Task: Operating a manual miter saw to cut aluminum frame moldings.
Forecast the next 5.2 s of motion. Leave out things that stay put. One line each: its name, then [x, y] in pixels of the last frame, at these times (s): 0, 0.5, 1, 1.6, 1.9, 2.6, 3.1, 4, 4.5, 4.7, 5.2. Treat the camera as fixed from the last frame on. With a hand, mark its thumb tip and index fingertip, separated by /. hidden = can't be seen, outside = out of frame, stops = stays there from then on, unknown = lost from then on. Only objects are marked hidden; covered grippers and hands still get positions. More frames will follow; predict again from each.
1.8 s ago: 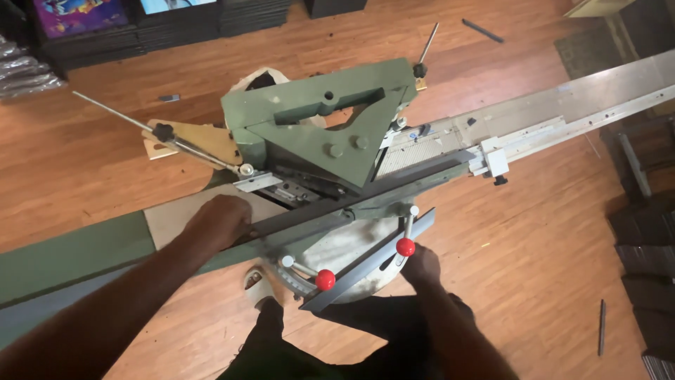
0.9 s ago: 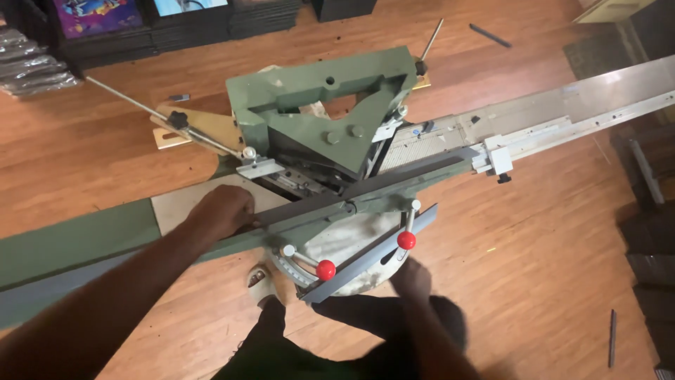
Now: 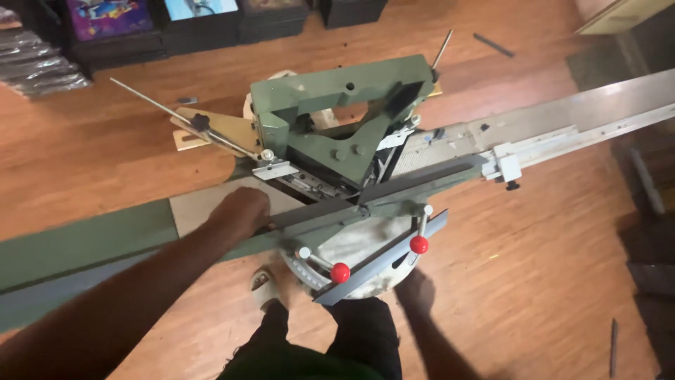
long dark gray molding strip: [293, 216] [292, 212] [276, 214] [332, 203] [277, 217] [272, 220] [303, 212] [292, 224] stops
short gray mitered molding piece: [422, 176] [422, 176] [420, 170] [421, 290] [380, 269] [376, 261] stops
metal lever with red knob: [411, 285] [417, 285] [417, 285] hidden hidden [413, 301] [408, 289] [421, 281] [420, 282] [428, 274] [420, 287]
left hand: [266, 215]/[259, 211] [276, 223]/[253, 211] [247, 223]/[244, 214] [312, 207]/[309, 201] [247, 221]/[245, 219] [245, 228]/[238, 222] [281, 221]/[268, 215] [272, 230]/[258, 227] [274, 232]/[259, 226] stops
right hand: [398, 267]/[406, 269] [455, 233]/[458, 231] [439, 166]/[434, 159] [429, 286]/[429, 287] [386, 268]/[381, 274] [424, 301]/[422, 302] [389, 293]/[400, 279] [400, 270]/[400, 270] [403, 275]/[404, 272] [404, 267]/[415, 267] [400, 275]/[408, 274]

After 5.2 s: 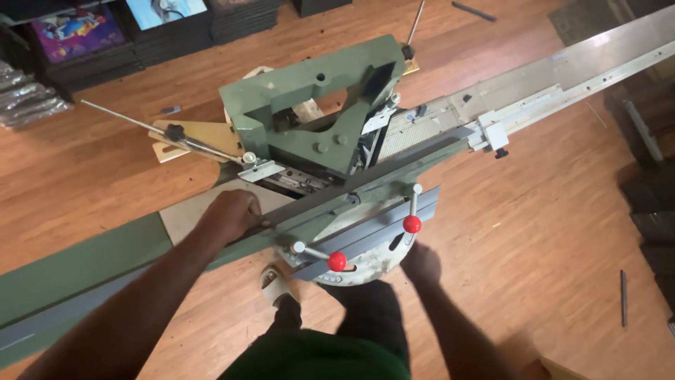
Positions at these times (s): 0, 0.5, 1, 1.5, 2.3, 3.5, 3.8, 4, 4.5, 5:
long dark gray molding strip: [285, 212] [286, 214] [284, 213] [286, 212] [282, 213] [283, 212] [276, 205] [264, 204] [294, 199] [280, 211]
short gray mitered molding piece: hidden hidden [410, 155] [410, 155] [410, 155] [410, 155] [410, 155] [403, 152] [470, 144] [384, 254]
metal lever with red knob: [417, 260] [432, 237] [402, 278] [435, 227] [430, 234] [408, 272] stops
left hand: [268, 224]/[251, 220] [266, 221]/[252, 218] [267, 224]/[251, 220] [261, 217]/[254, 215] [266, 223]/[250, 219] [268, 222]/[245, 212] [252, 215]/[241, 211] [238, 217]/[233, 212] [274, 204]/[266, 200] [256, 215]/[254, 212]
right hand: [397, 251]/[405, 249] [414, 230]/[422, 229] [395, 263]/[399, 263] [416, 222]/[421, 218] [412, 230]/[418, 226] [423, 249]/[427, 249] [443, 134]/[442, 128] [425, 149]/[417, 142] [500, 171]/[500, 167] [395, 254]/[391, 257]

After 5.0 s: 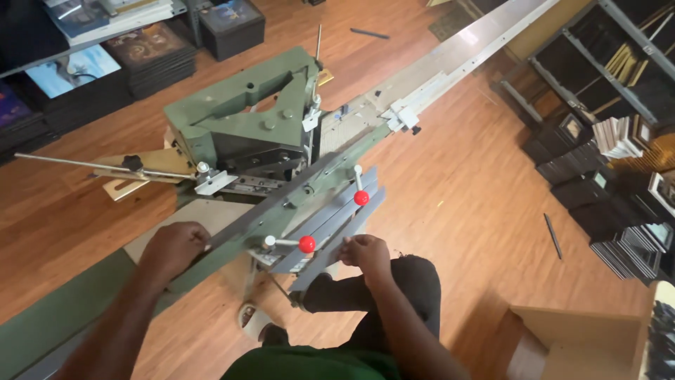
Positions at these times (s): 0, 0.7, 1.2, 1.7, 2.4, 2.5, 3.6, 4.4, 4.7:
long dark gray molding strip: [232, 231] [251, 221] [257, 217] [246, 233] stops
metal lever with red knob: [369, 251] [375, 253] [372, 248] [379, 238] [374, 246] [367, 258] [368, 264] [380, 227] [360, 270]
left hand: [210, 241]/[207, 240] [224, 237]/[220, 235] [233, 232]/[230, 232] [228, 246]/[221, 244] [227, 244]/[221, 245] stops
right hand: [348, 237]/[346, 242] [381, 240]/[383, 244] [363, 248]/[364, 244] [365, 237]/[370, 239] [361, 242]/[365, 242] [358, 250]/[361, 250] [354, 255]/[358, 253] [361, 228]/[369, 225] [350, 263]/[353, 259]

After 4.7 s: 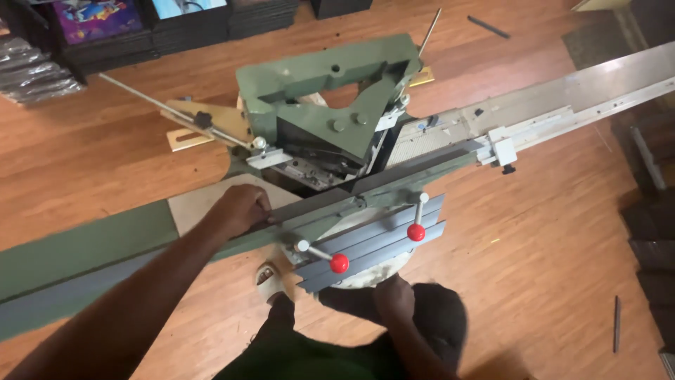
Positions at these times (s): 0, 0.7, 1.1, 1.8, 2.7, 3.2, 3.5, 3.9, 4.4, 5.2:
long dark gray molding strip: [291, 210] [292, 209] [293, 208] [294, 205] [286, 200] [283, 204] [292, 206] [286, 212] [325, 202] [315, 203]
short gray mitered molding piece: [417, 166] [417, 166] [417, 166] [417, 166] [417, 166] [416, 161] [496, 157] [409, 276] [387, 274] [387, 276]
metal lever with red knob: [391, 293] [436, 247] [410, 277] [445, 228] [416, 279] stops
left hand: [269, 215]/[263, 214] [268, 211]/[264, 211] [270, 212]/[265, 209] [271, 211]/[262, 209] [268, 207]/[257, 201] [257, 209]/[258, 202] [275, 213]/[264, 202] [267, 216]/[260, 205] [296, 203]/[300, 201] [290, 210]/[295, 202]
right hand: [383, 279]/[387, 276] [412, 236]/[422, 232] [398, 265]/[403, 265] [420, 226]/[422, 222] [460, 134]/[455, 123] [441, 155]/[437, 149] [516, 184]/[516, 181] [415, 278]/[413, 281] [393, 269]/[391, 273] [436, 274]/[435, 285]

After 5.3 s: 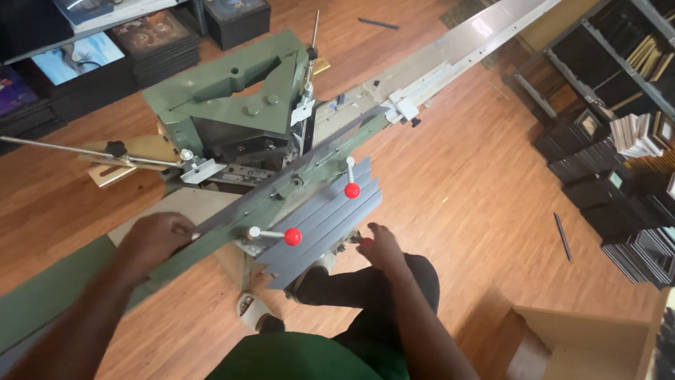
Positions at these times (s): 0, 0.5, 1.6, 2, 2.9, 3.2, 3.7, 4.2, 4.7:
long dark gray molding strip: [219, 220] [214, 224] [217, 228] [217, 232] [215, 231] stops
metal lever with red knob: [366, 245] [365, 242] [370, 240] [382, 222] [366, 245] [384, 209] [373, 228] [385, 202] [382, 192]
left hand: [196, 234]/[193, 230] [195, 243]/[189, 238] [195, 246]/[187, 243] [197, 248]/[189, 247] stops
right hand: [361, 242]/[371, 225] [356, 232]/[359, 234] [358, 229]/[359, 229] [357, 215]/[364, 213] [355, 235]/[358, 236] [361, 211]/[368, 209] [356, 221]/[362, 221] [365, 198]/[365, 199] [363, 198]/[364, 196]

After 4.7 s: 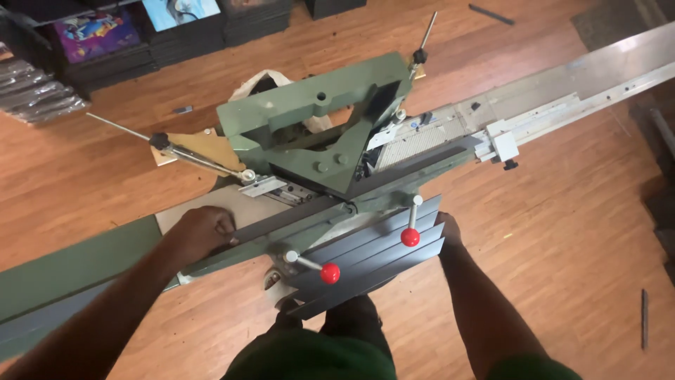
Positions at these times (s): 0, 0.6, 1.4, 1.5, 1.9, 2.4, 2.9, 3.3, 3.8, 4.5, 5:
long dark gray molding strip: [257, 229] [256, 225] [260, 224] [260, 226] [260, 224] [268, 219] [259, 224] [307, 207] [268, 222] [258, 233] [259, 233]
short gray mitered molding piece: [416, 166] [416, 166] [416, 166] [416, 166] [413, 162] [462, 152] [370, 263] [364, 262] stops
metal lever with red knob: [447, 228] [422, 267] [423, 272] [423, 272] [423, 272] [423, 272] [423, 272] [417, 275] [419, 268] [427, 261] [408, 288]
left hand: [235, 240]/[228, 236] [234, 237]/[227, 229] [239, 236]/[232, 228] [238, 236]/[231, 229] [238, 236]/[231, 229] [256, 230]/[235, 225] [237, 221]/[230, 220] [281, 214]/[285, 209] [243, 233]/[236, 229] [237, 243]/[228, 240] [238, 244]/[229, 241]
right hand: [422, 225]/[424, 223] [416, 262]/[417, 244] [465, 169]/[459, 162] [465, 159]/[460, 151] [428, 170]/[421, 161] [497, 169]/[497, 169] [378, 263]/[376, 267] [410, 273]/[406, 282] [403, 277]/[413, 264] [406, 251]/[414, 245] [394, 277]/[399, 274]

